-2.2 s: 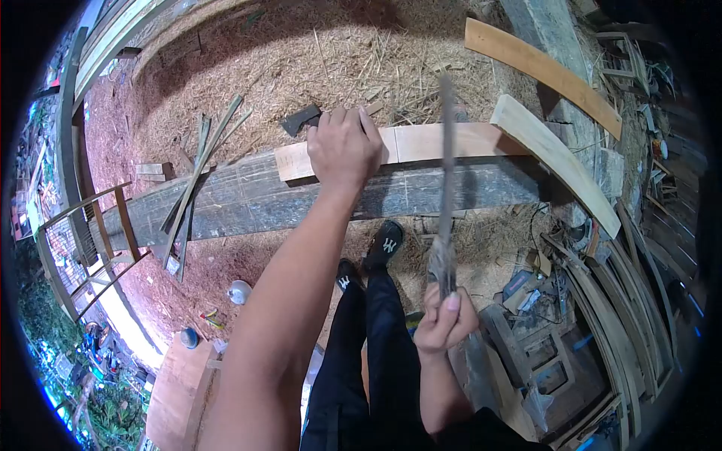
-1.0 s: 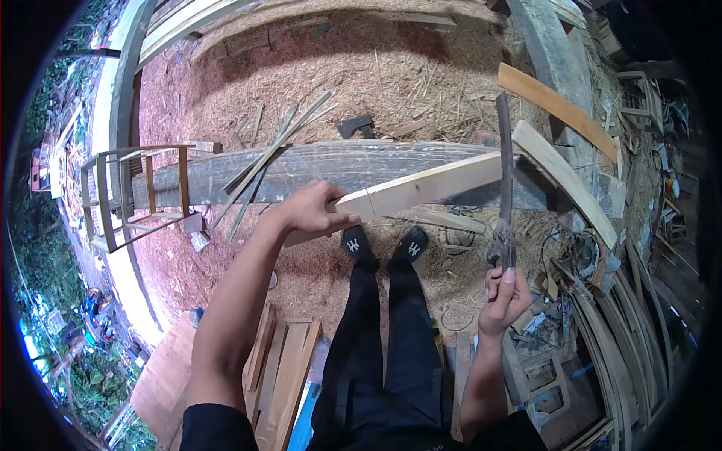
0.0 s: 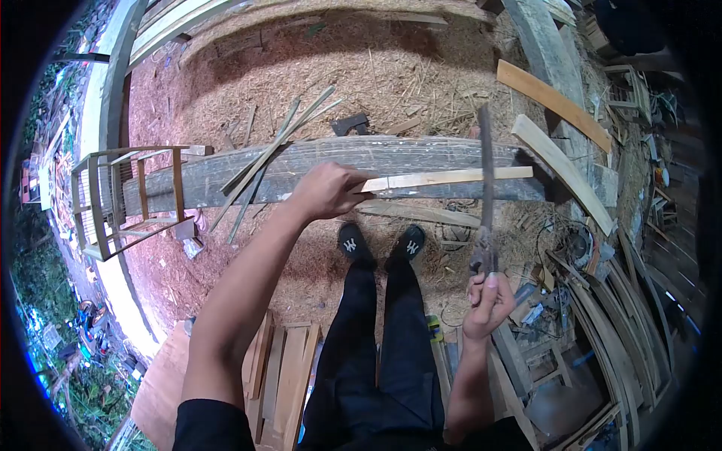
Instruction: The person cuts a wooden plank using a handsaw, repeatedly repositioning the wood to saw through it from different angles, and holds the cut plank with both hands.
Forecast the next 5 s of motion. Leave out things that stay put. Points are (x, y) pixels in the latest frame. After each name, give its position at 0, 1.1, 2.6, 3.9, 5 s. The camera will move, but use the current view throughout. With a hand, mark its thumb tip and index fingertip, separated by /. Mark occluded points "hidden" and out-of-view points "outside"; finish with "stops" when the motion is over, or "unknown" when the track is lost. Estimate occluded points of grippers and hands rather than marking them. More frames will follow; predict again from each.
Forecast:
handsaw: (487, 214) (415, 212) (415, 235) (417, 231) (416, 243)
left hand: (373, 205)/(370, 184) (398, 186)/(396, 156) (393, 193)/(396, 172) (391, 189)/(398, 168) (395, 187)/(399, 167)
right hand: (494, 275)/(476, 284) (425, 257)/(415, 264) (420, 266)/(430, 250) (423, 257)/(431, 242) (420, 267)/(428, 255)

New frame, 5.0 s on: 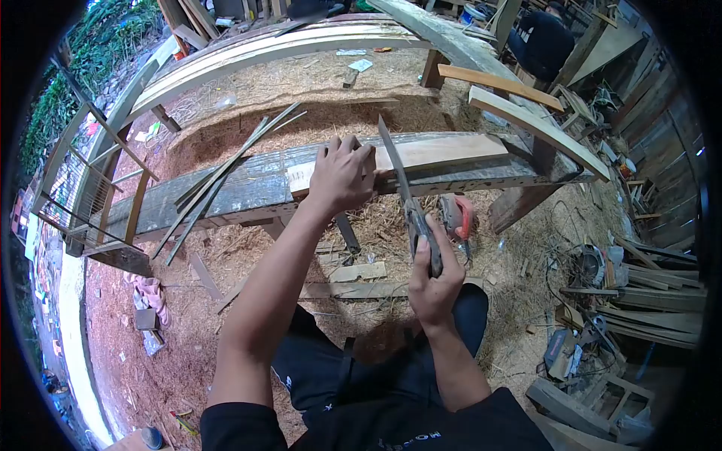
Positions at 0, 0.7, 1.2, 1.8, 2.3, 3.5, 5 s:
handsaw: (408, 200) (406, 194) (412, 192) (410, 200) (411, 180) (404, 174) (409, 195)
left hand: (369, 175)/(369, 150) (368, 175)/(368, 150) (371, 171)/(369, 149) (369, 170)/(370, 147) (373, 170)/(370, 148) (371, 137)/(359, 145) (359, 141)/(354, 137)
right hand: (426, 241)/(432, 217) (423, 235)/(430, 212) (430, 225)/(436, 202) (425, 236)/(432, 213) (427, 210)/(432, 191) (423, 216)/(417, 242) (433, 217)/(438, 245)

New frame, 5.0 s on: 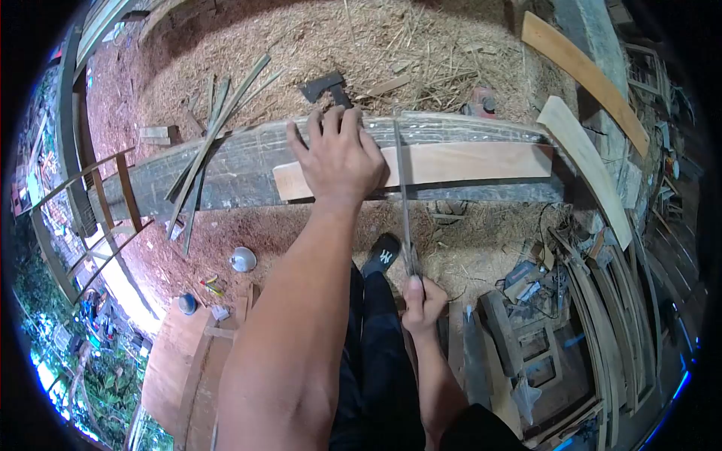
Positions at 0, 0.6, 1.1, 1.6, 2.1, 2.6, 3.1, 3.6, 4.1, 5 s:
pale wooden plank with a saw cut: (415, 163) (415, 157) (413, 146) (414, 146) (414, 146) (415, 142) (414, 139) (414, 139) (415, 123) (415, 120)
handsaw: (405, 214) (406, 206) (404, 195) (406, 192) (406, 210) (408, 202) (407, 196) (412, 214) (410, 186) (410, 203)
left hand: (358, 131)/(354, 113) (361, 120)/(353, 105) (364, 113)/(357, 126) (363, 108)/(355, 123) (364, 109)/(356, 123) (356, 105)/(349, 109) (362, 104)/(354, 108) (363, 98)/(354, 109) (367, 90)/(358, 104) (358, 87)/(353, 103)
right hand: (410, 275)/(406, 292) (417, 267)/(410, 288) (416, 254)/(410, 285) (420, 254)/(411, 284) (415, 266)/(409, 284) (417, 262)/(409, 280) (420, 256)/(413, 278) (424, 271)/(415, 292) (426, 245)/(415, 269) (419, 258)/(409, 276)

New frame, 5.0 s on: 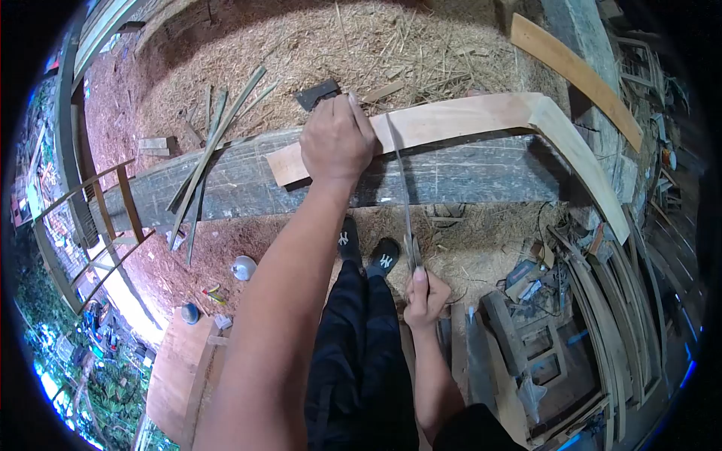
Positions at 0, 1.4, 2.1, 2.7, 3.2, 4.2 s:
pale wooden plank with a saw cut: (408, 126) (409, 126) (411, 129) (415, 126) (400, 166) outside
handsaw: (406, 207) (403, 176) (404, 171) (408, 171) (394, 210) hidden
left hand: (352, 96)/(348, 111) (357, 94)/(349, 112) (361, 90)/(354, 110) (361, 95)/(355, 109) (351, 191)/(337, 149) outside
right hand: (417, 261)/(408, 279) (415, 241)/(409, 272) (420, 235)/(414, 268) (428, 226)/(418, 263) (412, 271)/(400, 296) unknown

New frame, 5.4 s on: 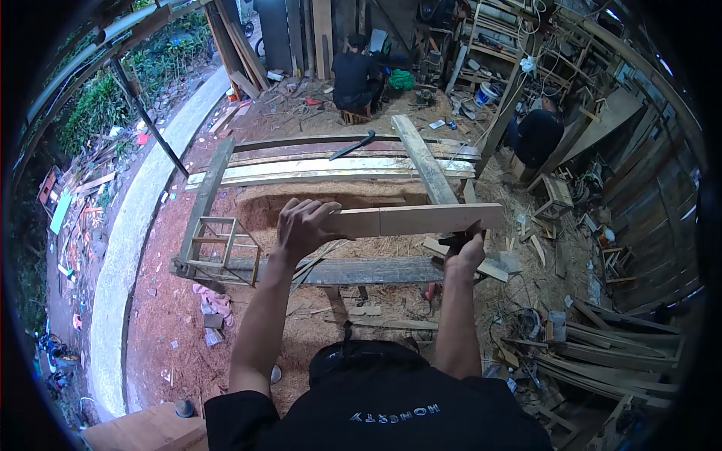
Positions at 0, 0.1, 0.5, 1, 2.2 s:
pale wooden plank with a saw cut: (397, 221) (397, 222) (405, 228) (416, 235) (410, 240)
handsaw: (456, 239) (455, 240) (460, 249) (474, 254) (459, 264)
left hand: (352, 240)/(340, 209) (350, 238)/(335, 210) (311, 199)/(312, 220) (312, 206)/(321, 223) (355, 252)/(350, 217)
right hand: (482, 222)/(476, 216) (483, 224)/(477, 217) (492, 232)/(481, 222) (508, 241)/(496, 226) (493, 251)/(476, 236)

